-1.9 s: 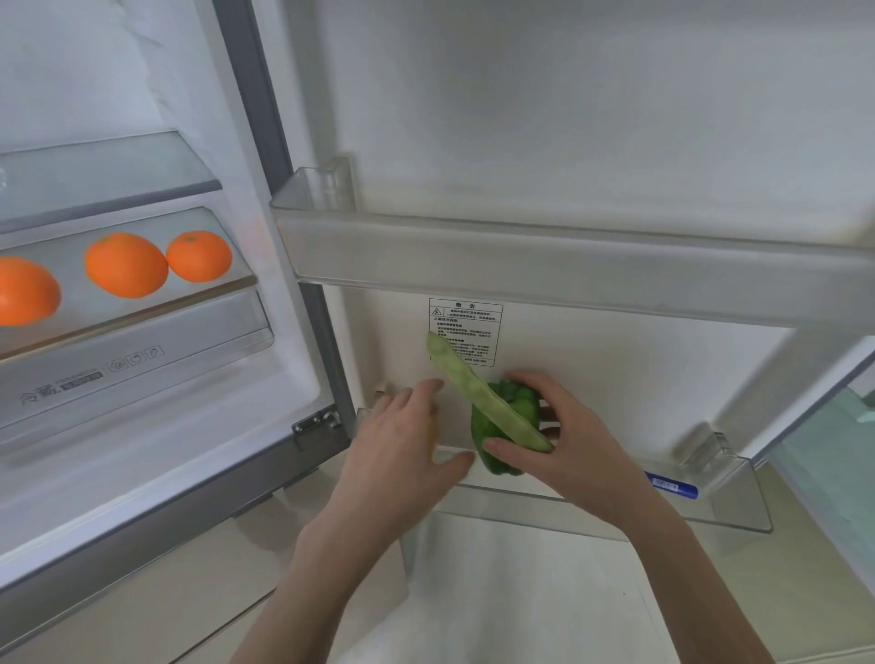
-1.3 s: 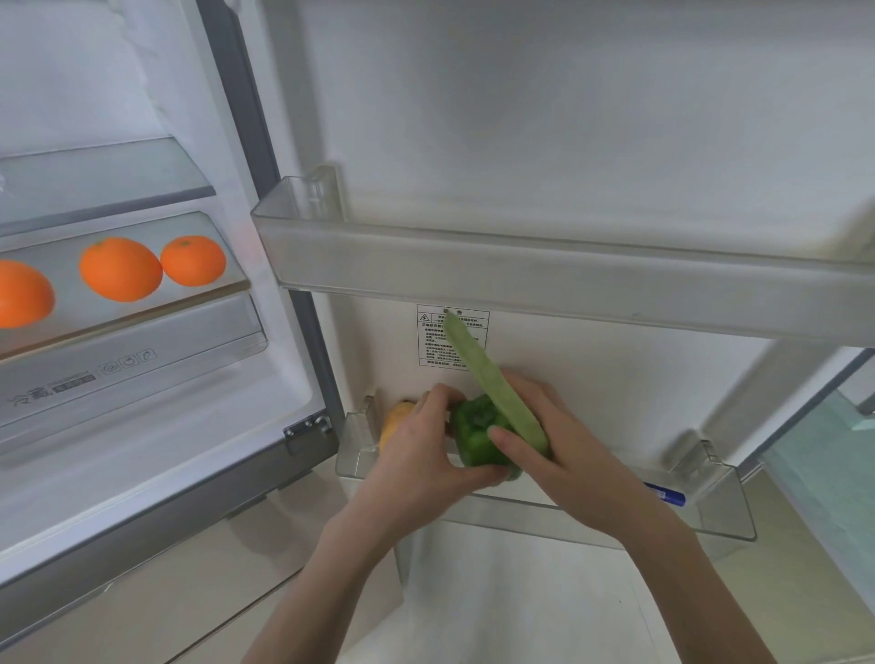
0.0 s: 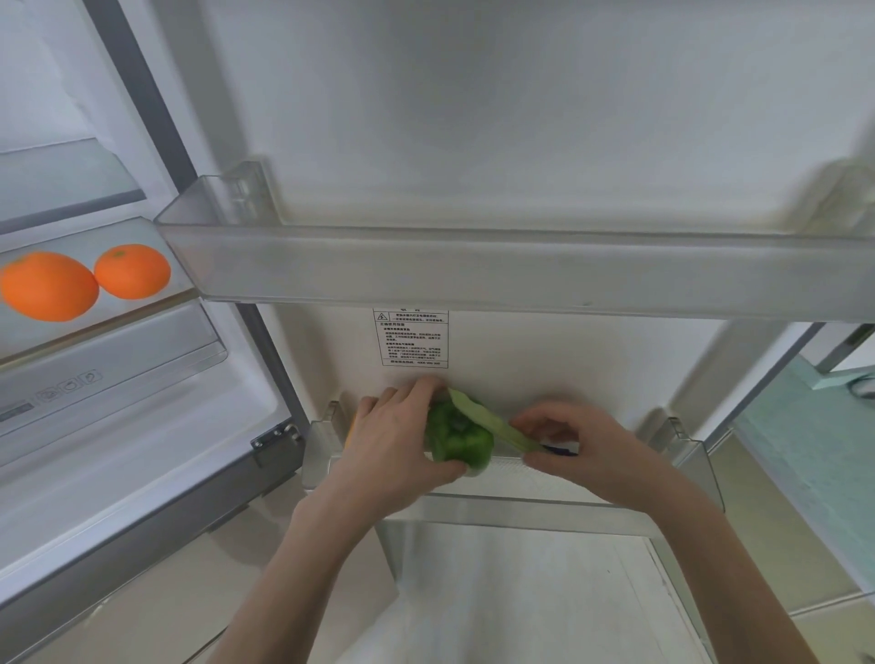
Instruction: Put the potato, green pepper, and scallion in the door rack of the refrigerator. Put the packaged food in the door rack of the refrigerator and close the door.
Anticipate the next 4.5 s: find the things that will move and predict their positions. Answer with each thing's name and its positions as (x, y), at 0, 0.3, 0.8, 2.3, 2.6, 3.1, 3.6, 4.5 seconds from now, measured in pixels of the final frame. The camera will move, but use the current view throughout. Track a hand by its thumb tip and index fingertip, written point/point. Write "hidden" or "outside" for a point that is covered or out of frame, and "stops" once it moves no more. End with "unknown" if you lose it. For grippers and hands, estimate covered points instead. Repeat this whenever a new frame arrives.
left hand: (468, 462)/(447, 388) (469, 439)/(434, 367) (447, 453)/(414, 390) unknown
right hand: (527, 457)/(511, 432) (526, 418)/(519, 390) (532, 453)/(539, 392) unknown

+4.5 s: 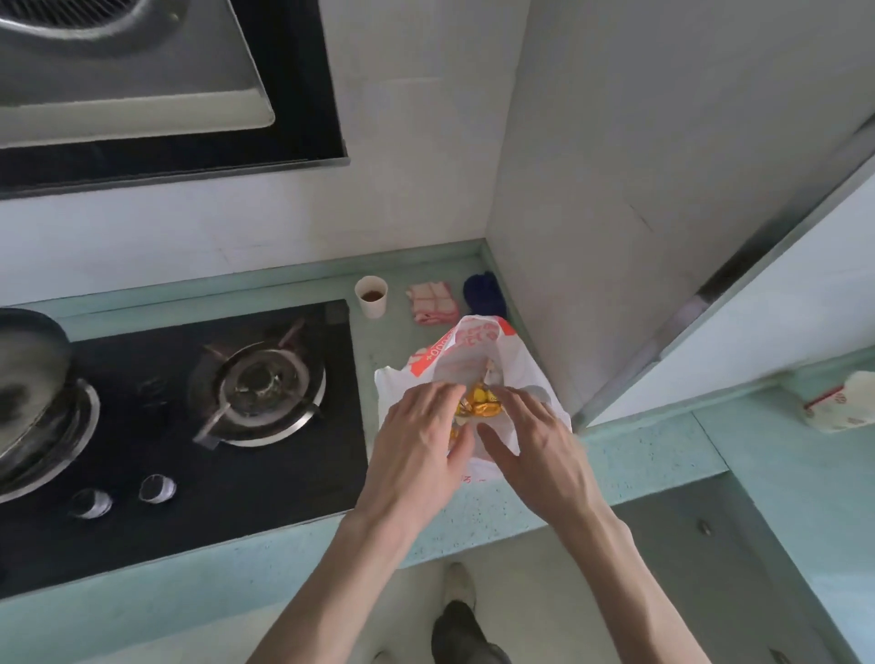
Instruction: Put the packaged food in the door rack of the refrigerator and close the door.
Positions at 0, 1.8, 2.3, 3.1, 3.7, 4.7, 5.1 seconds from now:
bunch of gold and blue wrapped snacks: (465, 408) hidden hidden (464, 425) (480, 420) (285, 546) outside
bunch of gold and yellow wrapped snacks: (484, 403) (479, 401) hidden hidden (506, 404) (399, 496) outside

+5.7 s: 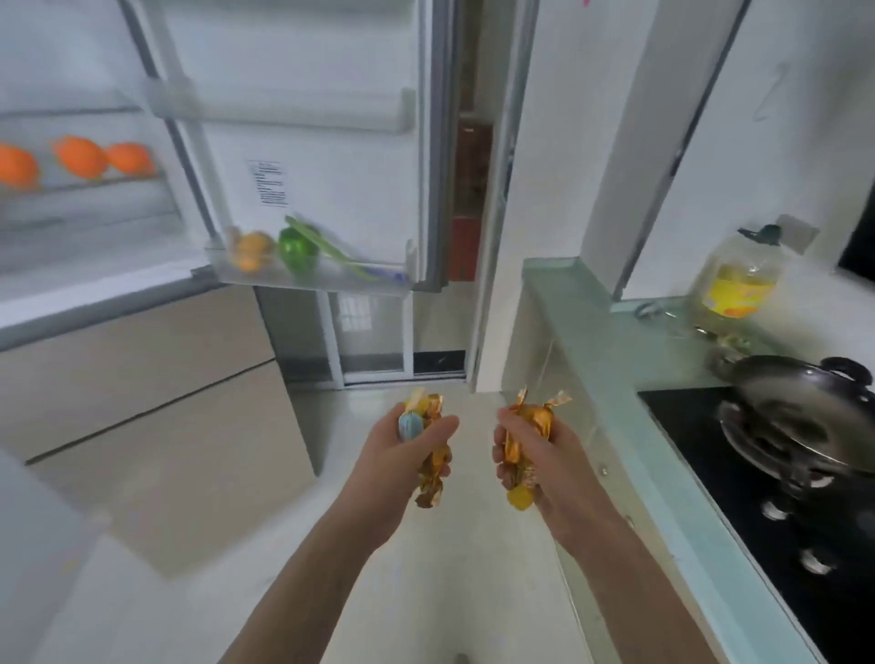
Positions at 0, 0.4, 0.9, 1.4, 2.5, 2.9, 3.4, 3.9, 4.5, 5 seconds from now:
bunch of gold and blue wrapped snacks: (425, 446) (271, 377) (186, 277) (161, 165) (243, 74) (256, 91) (246, 98) (233, 95) stops
bunch of gold and yellow wrapped snacks: (526, 446) (375, 359) (272, 264) (236, 168) (283, 77) (297, 93) (286, 112) (282, 105) stops
left hand: (454, 418)/(447, 427) (284, 338)/(286, 355) (202, 248)/(195, 257) (166, 127)/(167, 141) (240, 79)/(226, 68) (255, 90)/(238, 69) (257, 81)/(235, 81) (232, 66)/(230, 58) (248, 125)/(233, 89) (243, 198)/(224, 174)
right hand: (498, 413)/(494, 434) (339, 327)/(337, 349) (234, 236)/(238, 256) (193, 131)/(202, 158) (262, 84)/(260, 77) (271, 99)/(281, 88) (261, 61)/(272, 72) (266, 58)/(279, 67) (269, 113)/(286, 72) (302, 197)/(319, 167)

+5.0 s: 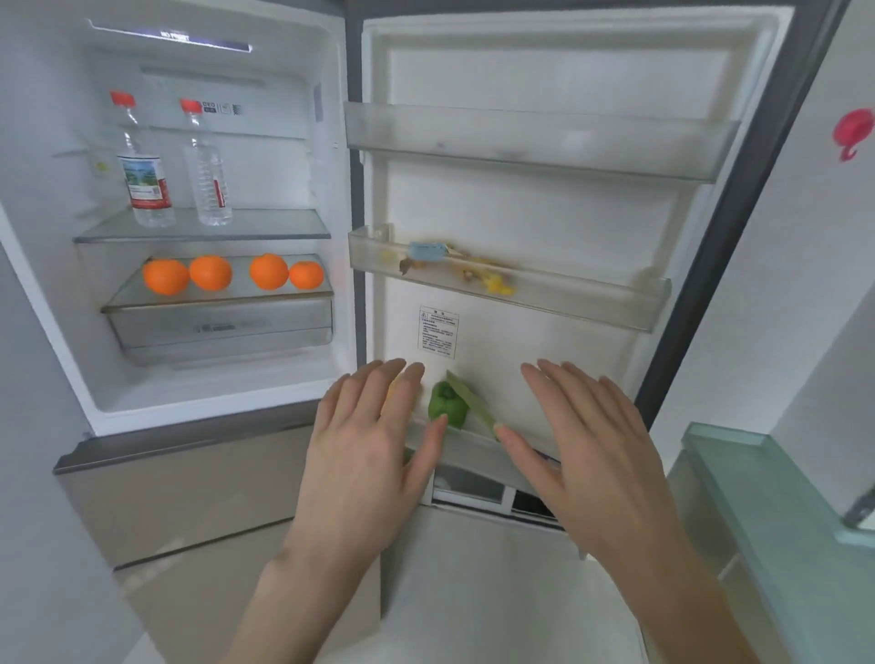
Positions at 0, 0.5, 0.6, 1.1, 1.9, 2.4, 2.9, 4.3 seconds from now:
refrigerator door: (526, 253) (526, 253) (526, 253) (526, 253) (544, 258) (484, 283) (282, 284) (182, 173)
left hand: (433, 419)/(413, 374) (504, 452)/(476, 413) (533, 446)/(501, 408) (705, 352)/(663, 306) (667, 371)/(617, 317) (576, 500)/(516, 428) (319, 607)/(166, 521) (68, 378)/(2, 320)
right hand: (510, 428)/(532, 375) (597, 455)/(600, 405) (624, 450)/(619, 399) (724, 358)/(735, 307) (709, 380)/(734, 338) (637, 547)/(619, 434) outside/(332, 485) (158, 347)/(157, 289)

